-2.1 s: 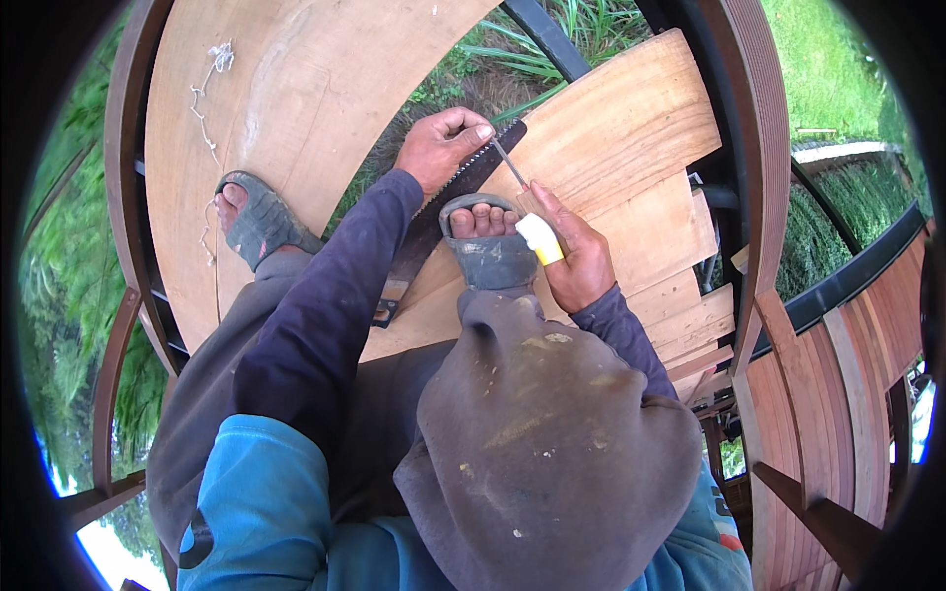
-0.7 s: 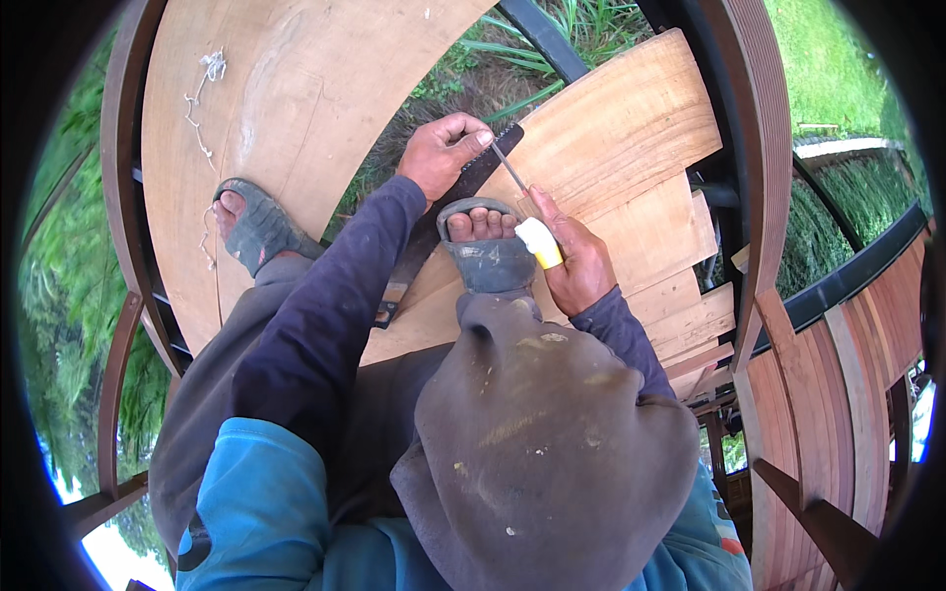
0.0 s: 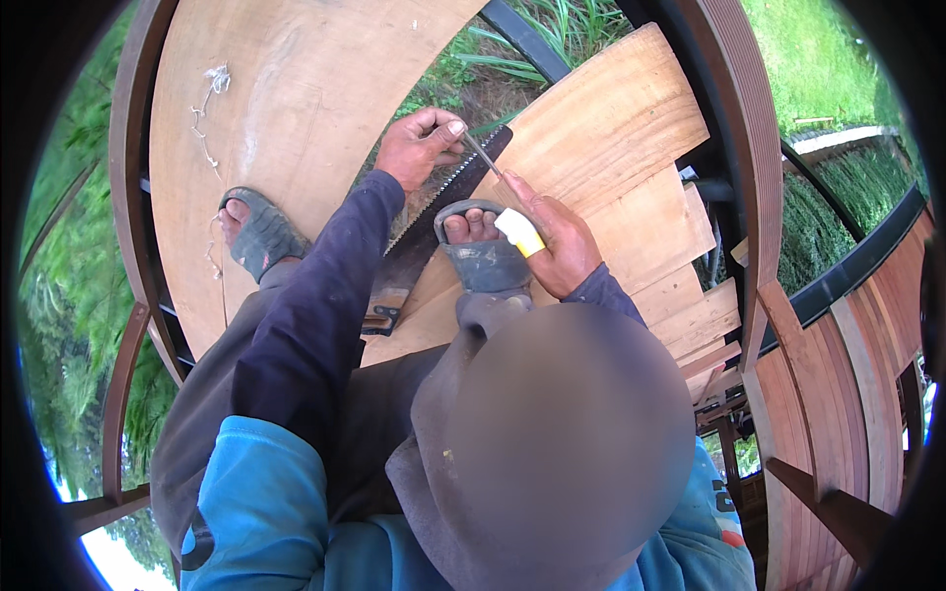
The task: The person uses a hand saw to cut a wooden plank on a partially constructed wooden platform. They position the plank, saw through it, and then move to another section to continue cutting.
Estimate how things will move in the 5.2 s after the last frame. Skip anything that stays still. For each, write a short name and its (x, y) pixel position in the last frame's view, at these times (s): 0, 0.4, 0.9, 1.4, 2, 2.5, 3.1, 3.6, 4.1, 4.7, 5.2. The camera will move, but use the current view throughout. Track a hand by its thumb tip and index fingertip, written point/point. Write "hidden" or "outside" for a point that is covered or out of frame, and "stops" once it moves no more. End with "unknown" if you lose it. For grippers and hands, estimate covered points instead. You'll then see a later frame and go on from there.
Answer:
metal file with wooden handle: (500, 174) (522, 184) (500, 157) (507, 181) (507, 170) (501, 173) (524, 182) (498, 144) (519, 179) stops
left hand: (458, 123)/(461, 128) (485, 133)/(484, 139) (462, 106)/(464, 114) (468, 128)/(470, 135) (469, 118)/(472, 126) (462, 121)/(464, 125) (489, 127)/(488, 135) (463, 99)/(466, 108) (481, 125)/(484, 132) (489, 134)/(489, 138) (491, 132)/(490, 138)
right hand: (524, 228)/(511, 173) (539, 239)/(534, 181) (521, 211)/(510, 155) (520, 229)/(519, 175) (520, 223)/(515, 168) (523, 225)/(518, 166) (538, 232)/(536, 180) (518, 193)/(507, 140) (536, 231)/(530, 180) (536, 241)/(532, 186) (540, 241)/(534, 184)

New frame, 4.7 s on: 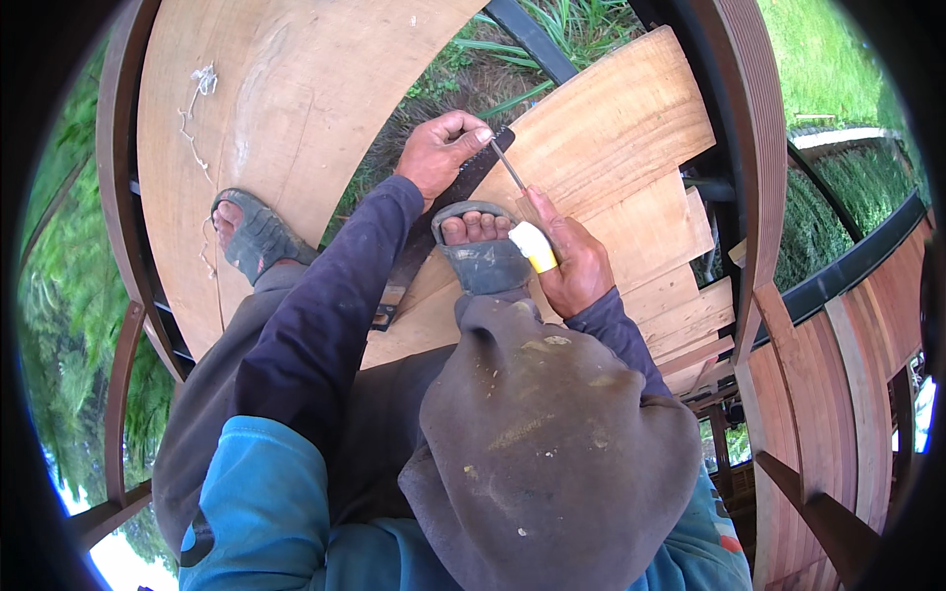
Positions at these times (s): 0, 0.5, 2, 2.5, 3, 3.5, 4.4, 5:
metal file with wooden handle: (523, 188) (527, 186) (524, 181) (531, 183) (531, 179) (499, 137) (532, 181) (505, 144)
left hand: (490, 133)/(489, 135) (492, 131)/(491, 136) (487, 123)/(488, 127) (492, 125)/(493, 129) (495, 122)/(493, 129) (463, 88)/(467, 95) (493, 125)/(494, 129) (470, 94)/(473, 102)
right hand: (537, 244)/(534, 190) (540, 244)/(536, 187) (542, 233)/(537, 182) (547, 232)/(543, 179) (546, 231)/(542, 175) (526, 197)/(510, 132) (544, 233)/(543, 179) (522, 203)/(517, 142)

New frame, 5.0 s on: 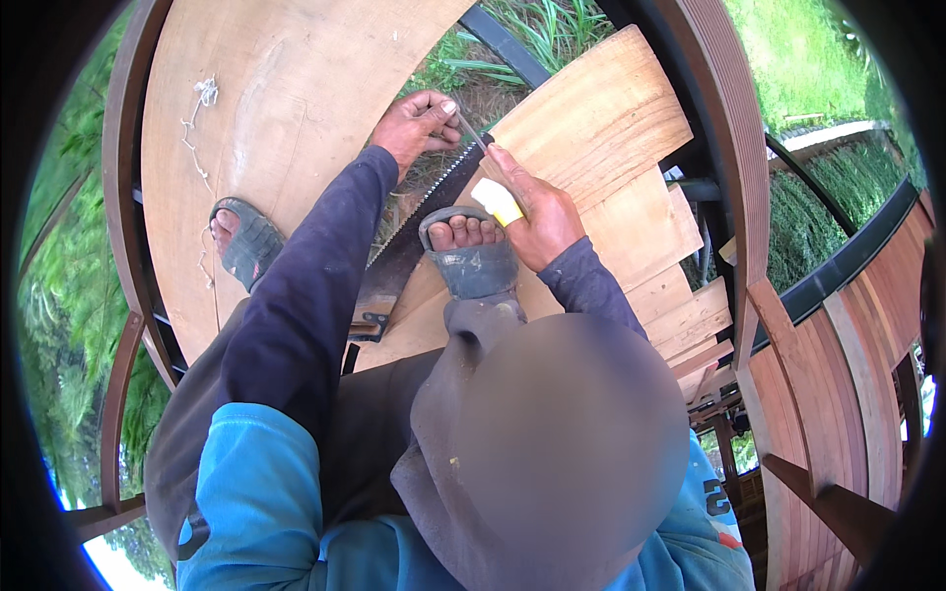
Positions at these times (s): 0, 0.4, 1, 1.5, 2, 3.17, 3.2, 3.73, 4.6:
metal file with wooden handle: (486, 152) (497, 178) (511, 183) (488, 151) (510, 182) (491, 152) (491, 159) (517, 178) (548, 156)
left hand: (452, 106)/(455, 114) (458, 124)/(463, 130) (479, 131)/(478, 134) (454, 103)/(457, 110) (473, 125)/(474, 133) (454, 107)/(457, 115) (453, 109)/(457, 117) (478, 126)/(480, 131) (440, 102)/(451, 117)
right hand: (504, 208)/(496, 148) (509, 229)/(506, 176) (525, 237)/(520, 181) (505, 206)/(497, 149) (519, 233)/(518, 184) (505, 207)/(505, 158) (506, 211)/(506, 161) (533, 226)/(527, 172) (544, 205)/(563, 153)

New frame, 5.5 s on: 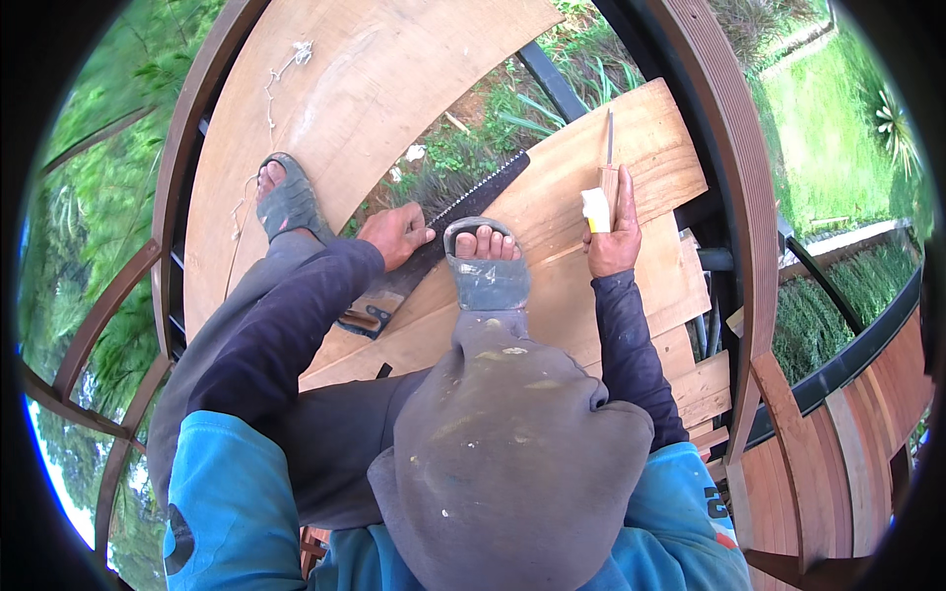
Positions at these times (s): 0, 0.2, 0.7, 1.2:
dark-bladed hand saw: (435, 239) (442, 237) (448, 225) (464, 201)
left hand: (430, 234)/(413, 234) (438, 229)/(420, 229) (452, 210)/(441, 209) (448, 197)/(437, 195)
right hand: (595, 207)/(627, 167) (592, 204)/(623, 166) (592, 205)/(630, 168) (575, 195)/(581, 198)

